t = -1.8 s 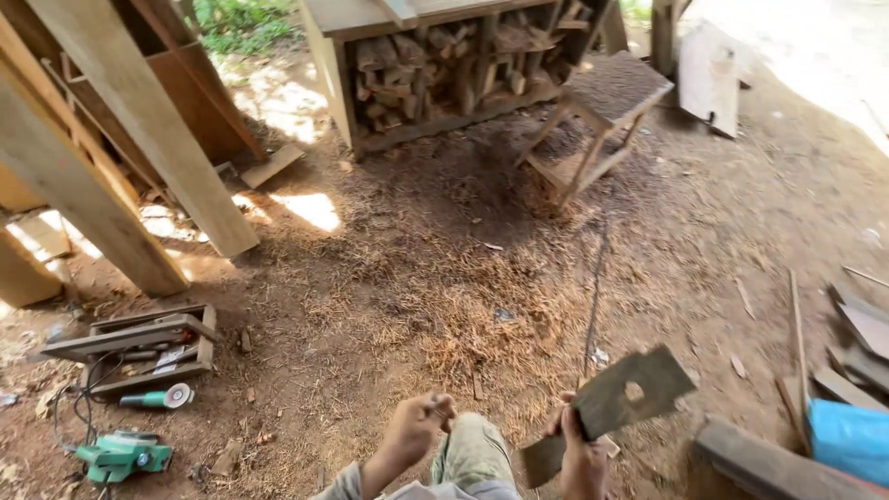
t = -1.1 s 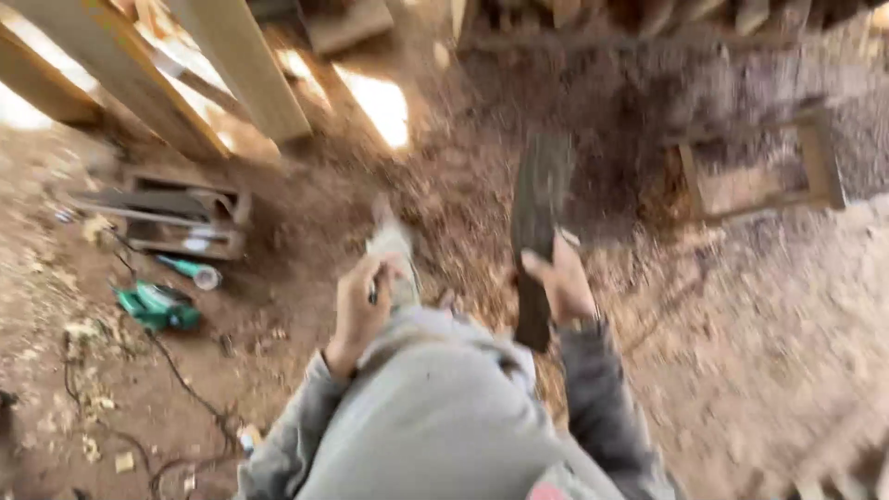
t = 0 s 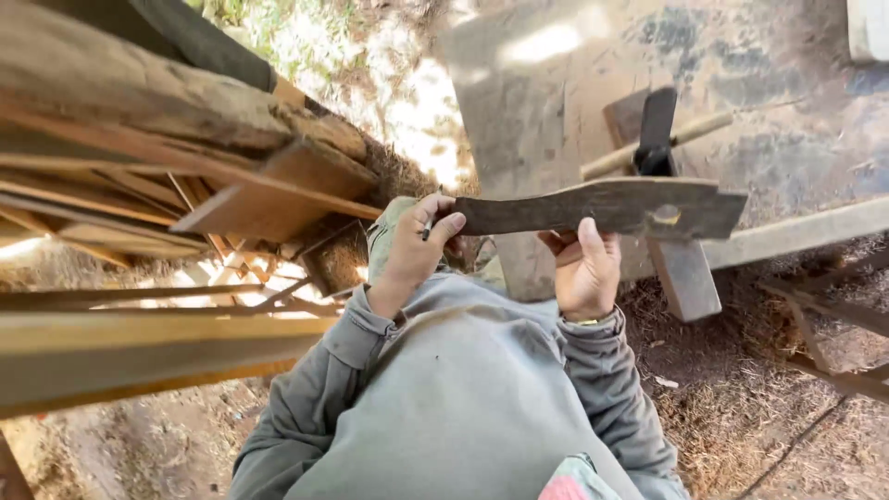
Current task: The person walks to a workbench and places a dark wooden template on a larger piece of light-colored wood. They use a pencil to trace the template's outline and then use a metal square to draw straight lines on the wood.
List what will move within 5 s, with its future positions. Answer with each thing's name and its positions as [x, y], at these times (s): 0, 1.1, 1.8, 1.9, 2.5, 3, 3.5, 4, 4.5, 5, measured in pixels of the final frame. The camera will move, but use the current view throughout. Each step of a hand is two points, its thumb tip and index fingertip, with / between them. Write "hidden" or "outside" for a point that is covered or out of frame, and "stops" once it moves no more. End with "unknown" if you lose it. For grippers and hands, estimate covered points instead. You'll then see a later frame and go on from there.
dark curved wooden template: [594, 208] outside [610, 29] [615, 35] outside outside outside outside outside outside
slim pen with black tip: [426, 229] hidden hidden hidden outside outside outside outside outside outside
left hand: [465, 222]/[469, 217] outside outside outside outside outside outside outside outside outside
right hand: [586, 224]/[590, 206] [485, 141]/[524, 130] [458, 240]/[462, 250] [471, 221]/[469, 225] [504, 180]/[466, 192] outside outside outside outside outside

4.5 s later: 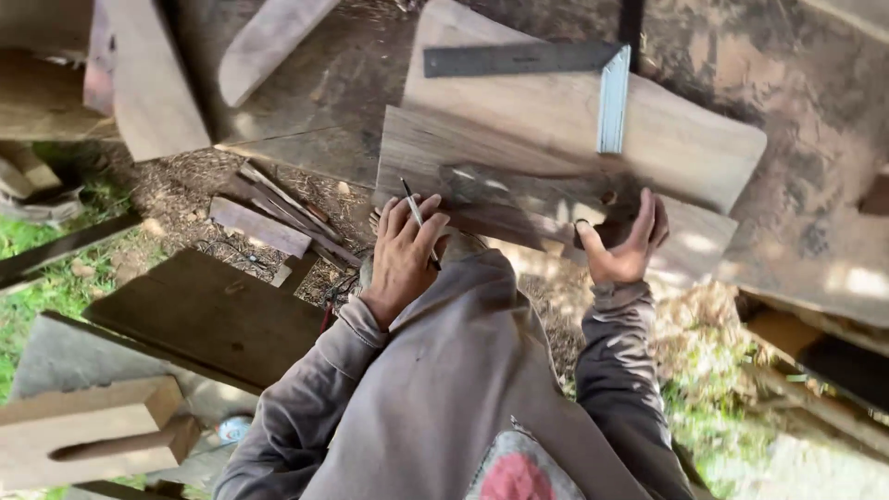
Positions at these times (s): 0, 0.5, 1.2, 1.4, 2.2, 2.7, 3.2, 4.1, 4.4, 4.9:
dark curved wooden template: [542, 194] [541, 182] [532, 161] [528, 168] [531, 170] [531, 170] [527, 167] [533, 164] [534, 164] [547, 171]
slim pen with black tip: [420, 221] [415, 190] [400, 137] [394, 156] [397, 154] [398, 157] [396, 156] [395, 150] [394, 146] [393, 132]
left hand: [441, 237]/[441, 216] [436, 208]/[435, 180] [435, 171]/[430, 141] [434, 175]/[428, 148] [434, 169]/[425, 142] [435, 170]/[427, 146] [438, 170]/[428, 148] [438, 166]/[427, 147] [438, 164]/[428, 142] [425, 163]/[429, 133]
right hand: [582, 233]/[647, 198] [567, 214]/[623, 184] [568, 209]/[628, 176] [563, 207]/[627, 175] [558, 206]/[623, 178] [560, 205]/[628, 177] [559, 201]/[631, 172] [569, 198]/[630, 174] [601, 197]/[636, 174] [611, 198]/[669, 170]

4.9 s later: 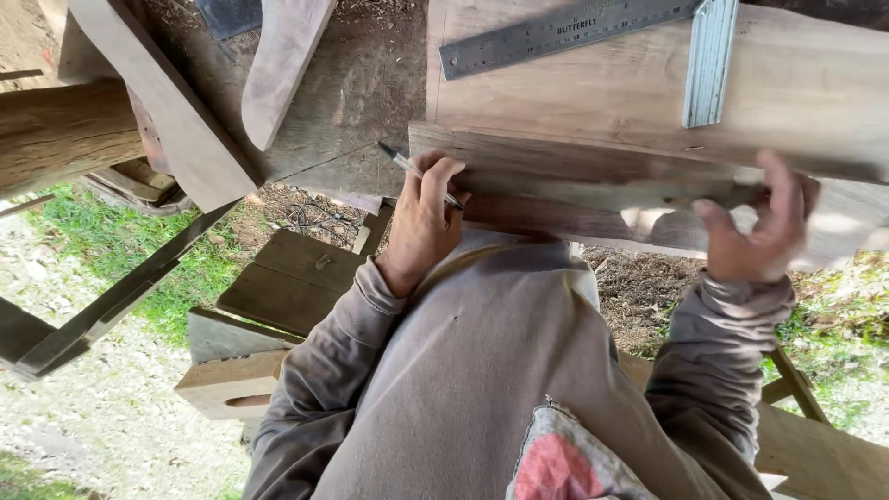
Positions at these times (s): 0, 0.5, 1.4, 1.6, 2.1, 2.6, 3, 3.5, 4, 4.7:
dark curved wooden template: [604, 190] [587, 178] [577, 186] [573, 186] stops
slim pen with black tip: [420, 175] [419, 203] stops
left hand: [459, 198]/[458, 171] [462, 203]/[459, 192] [452, 203]/[450, 191] stops
right hand: [695, 205]/[786, 165] [654, 230]/[703, 199] [642, 228]/[694, 195] [642, 227]/[692, 196] [640, 225]/[689, 193] [642, 223]/[693, 190] [639, 225]/[688, 191] stops

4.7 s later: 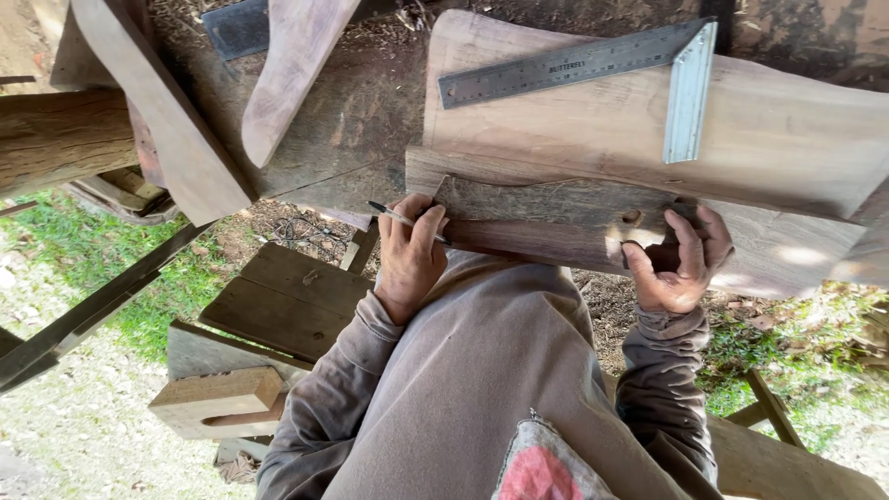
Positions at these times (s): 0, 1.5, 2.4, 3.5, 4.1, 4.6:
dark curved wooden template: [563, 203] [568, 203] [556, 205] [558, 204] [586, 210] [577, 209]
slim pen with black tip: [408, 222] [408, 221] [408, 220] [381, 203] [413, 187] [389, 216]
left hand: [435, 225]/[442, 206] [436, 217]/[442, 205] [430, 225]/[435, 209] [414, 215]/[414, 196] [436, 211]/[453, 195] [423, 215]/[426, 200]
right hand: [625, 245]/[667, 217] [625, 251]/[665, 219] [620, 246]/[659, 220] [646, 257]/[700, 219] [670, 259]/[693, 221] [655, 242]/[699, 215]

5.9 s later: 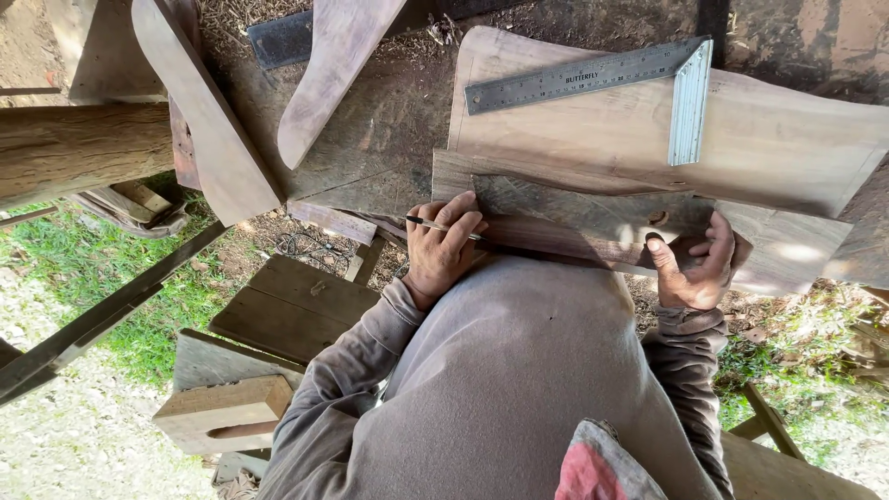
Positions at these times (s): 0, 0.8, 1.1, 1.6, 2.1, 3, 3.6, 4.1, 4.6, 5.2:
dark curved wooden template: [593, 211] [608, 206] [608, 208] [619, 208] [632, 213] [645, 221] [873, 130] outside stops
slim pen with black tip: [444, 228] [444, 224] [443, 225] [445, 224] [446, 223] [449, 219] [440, 193] [455, 193] [437, 233] [541, 307]
metal try square with silver handle: [621, 68] [621, 68] [621, 68] [621, 68] [621, 68] [621, 68] [621, 68] [629, 59] [839, 253] [689, 220]
left hand: [481, 225]/[478, 212] [488, 216]/[482, 211] [486, 218]/[482, 212] [490, 217]/[485, 212] [489, 214]/[486, 213] [483, 213]/[488, 213] [486, 195]/[481, 184] [501, 196]/[493, 182] [488, 224]/[480, 216] [581, 294]/[572, 289]
right hand: [647, 243]/[715, 218] [641, 248]/[721, 213] [640, 248]/[718, 214] [645, 248]/[724, 215] [670, 251]/[722, 215] [663, 241]/[734, 194] [766, 193]/[847, 177] [655, 120]/[718, 93] [796, 231]/[832, 230] [682, 290]/[663, 282]

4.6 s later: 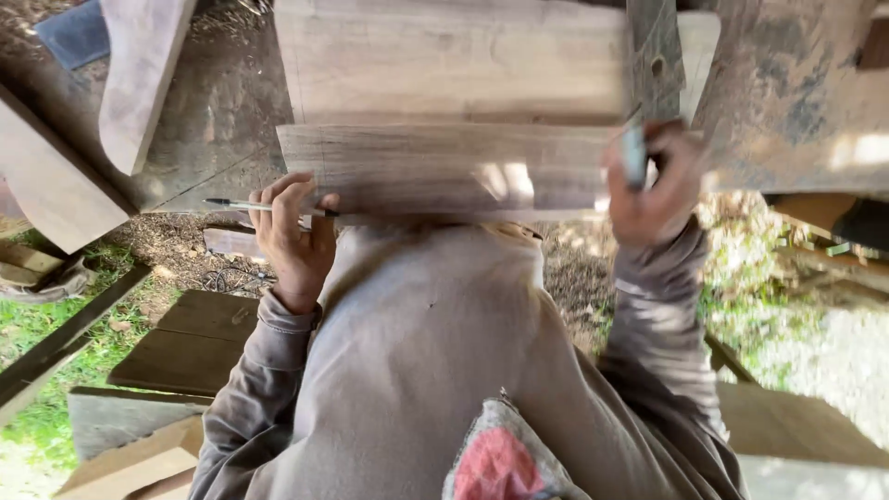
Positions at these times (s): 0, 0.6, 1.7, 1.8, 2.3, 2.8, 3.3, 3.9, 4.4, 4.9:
slim pen with black tip: [271, 207] [404, 264] [458, 234] [463, 231] [518, 168] [522, 168] [517, 162] [378, 221] [346, 221] [327, 189]
metal try square with silver handle: [635, 143] [536, 154] [529, 147] [528, 142] [530, 138] [530, 135] [531, 133] [687, 5] outside outside
left hand: [330, 190]/[313, 181] [445, 245]/[431, 241] [471, 256]/[453, 219] [487, 246]/[473, 210] [529, 184]/[530, 156] [533, 181]/[532, 158] [527, 176]/[524, 153] [389, 220]/[386, 197] [358, 216]/[361, 195] [349, 188]/[349, 165]
right hand: [617, 139]/[643, 131] [555, 227]/[532, 221] [553, 228]/[528, 222] [552, 227]/[528, 220] [551, 229]/[530, 221] [552, 231]/[531, 222] [553, 231]/[531, 221] [690, 97]/[724, 59] [579, 48]/outside [615, 135]/[681, 88]

